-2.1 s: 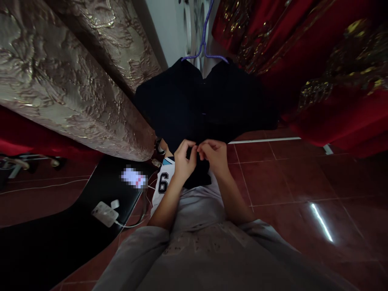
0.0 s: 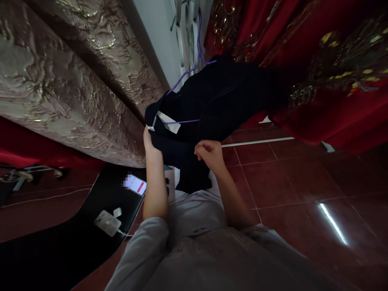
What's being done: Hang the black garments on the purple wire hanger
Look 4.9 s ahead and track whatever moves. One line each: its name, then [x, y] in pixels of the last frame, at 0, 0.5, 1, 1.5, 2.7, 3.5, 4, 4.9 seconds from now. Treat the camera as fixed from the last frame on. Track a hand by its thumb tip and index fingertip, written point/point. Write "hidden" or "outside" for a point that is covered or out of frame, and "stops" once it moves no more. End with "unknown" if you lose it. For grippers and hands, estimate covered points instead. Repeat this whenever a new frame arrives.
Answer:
black garment: hidden [205, 114] [204, 131] [202, 149] [200, 155] [180, 143] [188, 139] [189, 142]
purple wire hanger: hidden [194, 69] [185, 71] [185, 71] [185, 71] [185, 71] [185, 71] [199, 75]
right hand: [197, 149]/[196, 154] [194, 152]/[194, 158] [201, 141]/[202, 145] [213, 134]/[215, 139] [185, 167]/[181, 159] [190, 124]/[182, 118] [217, 120]/[228, 128] [217, 123]/[229, 130]

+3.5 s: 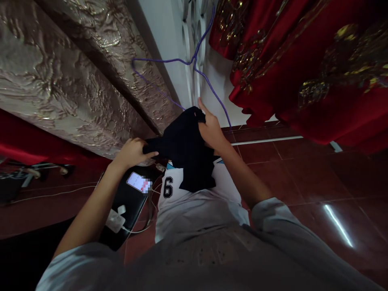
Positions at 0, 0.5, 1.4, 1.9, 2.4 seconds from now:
black garment: [185, 141] [193, 137] [195, 140] [214, 126] [218, 121]
purple wire hanger: [191, 66] [191, 66] [206, 71] stops
left hand: [158, 152]/[148, 151] [135, 123]/[137, 127] [149, 101]/[163, 84] [156, 84]/[155, 83] [163, 95]/[164, 97]
right hand: [195, 122]/[187, 116] [224, 118]/[235, 126] [224, 121]/[235, 128] [265, 98]/[265, 104] unknown

